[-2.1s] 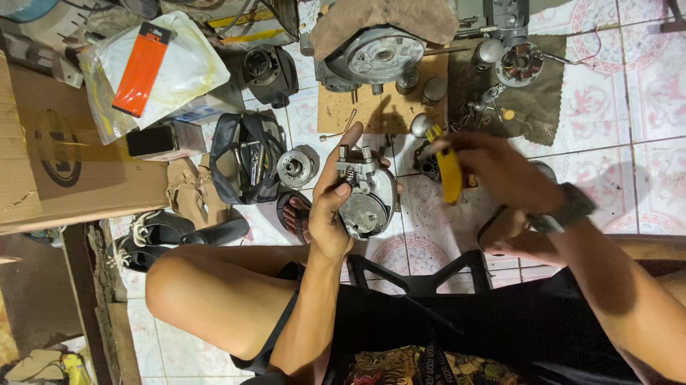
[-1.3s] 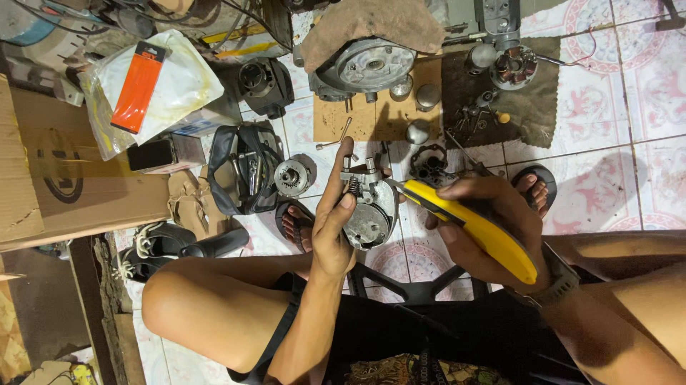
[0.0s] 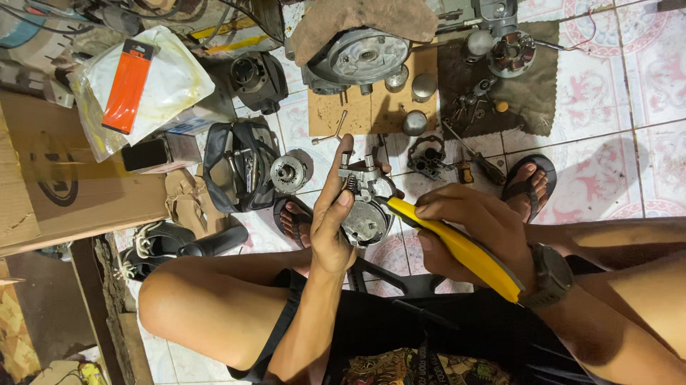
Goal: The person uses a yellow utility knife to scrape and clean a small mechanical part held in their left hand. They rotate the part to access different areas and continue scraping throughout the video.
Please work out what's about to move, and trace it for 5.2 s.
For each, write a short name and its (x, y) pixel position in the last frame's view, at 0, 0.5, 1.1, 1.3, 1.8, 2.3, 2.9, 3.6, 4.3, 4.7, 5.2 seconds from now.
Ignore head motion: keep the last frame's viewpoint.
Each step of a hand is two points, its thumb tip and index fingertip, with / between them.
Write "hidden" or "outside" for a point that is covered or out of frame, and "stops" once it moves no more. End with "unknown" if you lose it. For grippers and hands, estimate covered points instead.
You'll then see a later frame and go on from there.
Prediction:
yellow utility knife: (458, 243) (448, 248) (452, 247) (453, 249) (452, 248) (458, 245) (475, 233) (474, 229) (484, 226) (479, 222) (478, 225)
small metal carburetor with spring: (366, 203) (365, 204) (365, 203) (366, 203) (364, 203) (367, 203) (369, 204) (371, 205) (378, 207) stops
left hand: (345, 196)/(343, 139) (346, 197)/(344, 140) (344, 197)/(342, 139) (344, 195)/(342, 139) (346, 196)/(345, 141) (349, 197)/(350, 141) (352, 196)/(352, 141) (357, 196)/(359, 141) (361, 195)/(363, 149) (367, 192)/(373, 150) (367, 194)/(375, 151)
right hand: (421, 238)/(423, 212) (411, 241)/(412, 217) (415, 239)/(413, 218) (415, 241)/(416, 218) (414, 234)/(416, 219) (419, 232)/(421, 218) (432, 225)/(435, 205) (434, 221)/(434, 200) (434, 210)/(450, 191) (428, 208)/(442, 190) (428, 210)/(433, 190)

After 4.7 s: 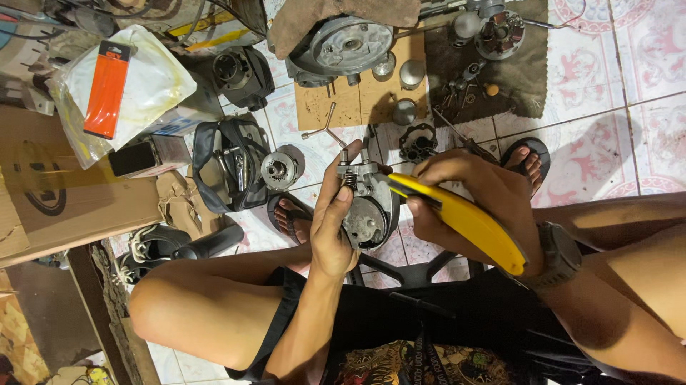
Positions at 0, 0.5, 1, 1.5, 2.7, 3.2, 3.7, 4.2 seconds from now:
yellow utility knife: (463, 216) (462, 219) (470, 218) (478, 215) (473, 222) (463, 221) (475, 226) (481, 222)
small metal carburetor with spring: (368, 205) (368, 206) (371, 207) (372, 209) (370, 207) (371, 197) (377, 191) (378, 193)
left hand: (350, 190)/(356, 145) (350, 192)/(358, 146) (352, 194)/(360, 146) (350, 191)/(369, 155) (339, 194)/(367, 150) (350, 200)/(337, 155) (363, 203)/(347, 168) (364, 206)/(344, 175)
right hand: (411, 204)/(424, 184) (411, 205)/(415, 185) (416, 203)/(418, 181) (417, 201)/(425, 187) (412, 211)/(419, 194) (408, 208)/(417, 184) (416, 215)/(424, 193) (423, 212)/(429, 194)

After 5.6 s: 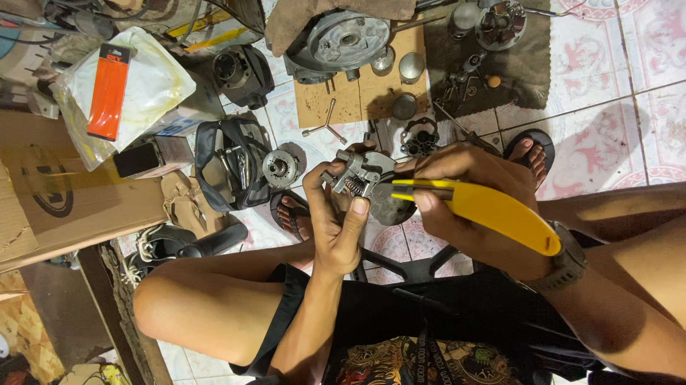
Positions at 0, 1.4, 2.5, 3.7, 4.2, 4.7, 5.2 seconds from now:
yellow utility knife: (482, 206) (462, 224) (447, 219) (448, 222) (449, 222) (446, 220) (446, 217)
left hand: (360, 200)/(342, 172) (367, 202)/(364, 154) (365, 200)/(371, 159) (365, 202)/(362, 159) stops
right hand: (420, 192)/(427, 182) (408, 214)/(406, 181) (400, 213)/(399, 178) stops

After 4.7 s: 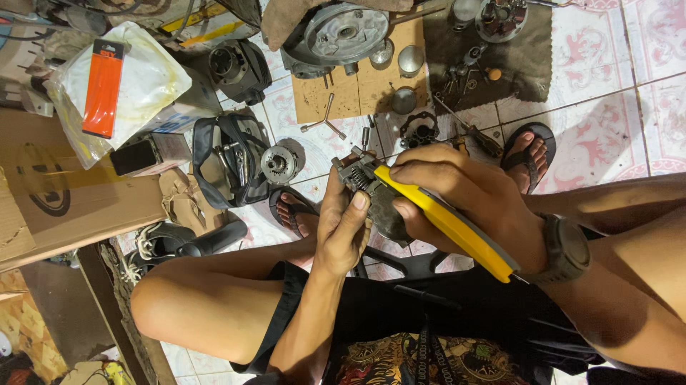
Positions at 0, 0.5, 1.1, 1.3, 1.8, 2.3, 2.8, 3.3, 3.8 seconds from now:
yellow utility knife: (448, 218) (448, 214) (457, 214) (456, 210) (457, 208) (453, 210) (453, 208) (467, 213) (455, 222)
right hand: (399, 211)/(397, 177) (402, 210)/(398, 173) (407, 205)/(401, 171) (405, 201)/(401, 171) (398, 197)/(402, 167) (397, 200)/(398, 172) (395, 199)/(398, 168) (407, 199)/(410, 171) (401, 214)/(403, 177)

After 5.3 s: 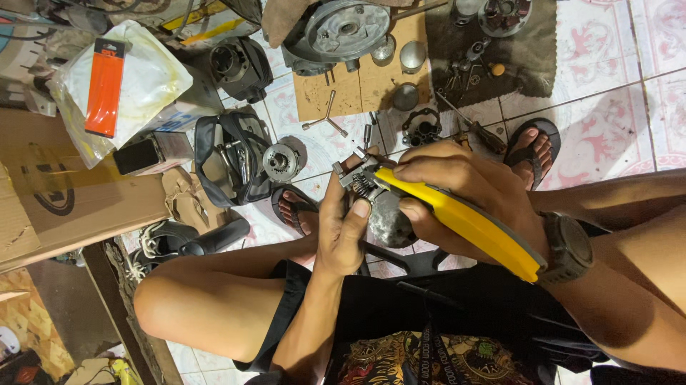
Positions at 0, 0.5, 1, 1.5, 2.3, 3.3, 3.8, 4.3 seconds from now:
yellow utility knife: (461, 216) (467, 205) (487, 162) (479, 159) (483, 147) (484, 160) (491, 171) (493, 169)
small metal carburetor with spring: (378, 200) (381, 200) (371, 202) (372, 206) (358, 220) (362, 215) (370, 210) (368, 201)
left hand: (364, 203)/(363, 157) (363, 203)/(364, 157) (348, 202)/(347, 157) (350, 205)/(338, 167) (343, 220)/(351, 144) (349, 214)/(353, 182) (364, 211)/(368, 169) (387, 211)/(370, 161)
right hand: (410, 210)/(402, 174) (412, 198)/(408, 166) (439, 155)/(433, 131) (430, 156)/(419, 135) (435, 146)/(421, 133) (420, 167)/(422, 134) (422, 178)/(430, 145) (425, 172)/(428, 143)

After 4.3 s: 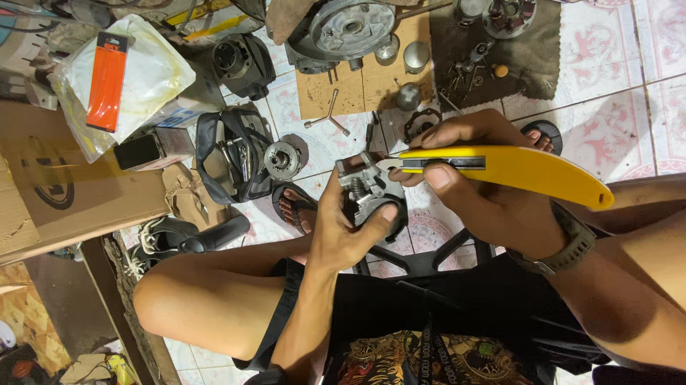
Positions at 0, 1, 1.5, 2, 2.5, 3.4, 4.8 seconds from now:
yellow utility knife: (502, 168) (508, 159) (503, 166) (505, 167) (503, 165) (487, 205) (478, 209)
small metal carburetor with spring: (373, 199) (363, 182) stops
left hand: (392, 209)/(375, 159) (378, 202)/(355, 153) (393, 198)/(346, 145) (408, 206)/(352, 146) (413, 209)/(357, 147) (404, 197)/(343, 150) (401, 195)/(339, 154)
right hand: (433, 170)/(436, 141) (441, 157)/(448, 132) (437, 166)/(441, 138) (438, 166)/(443, 135) (437, 164)/(442, 134) (417, 191)/(416, 163) (409, 195)/(409, 167)

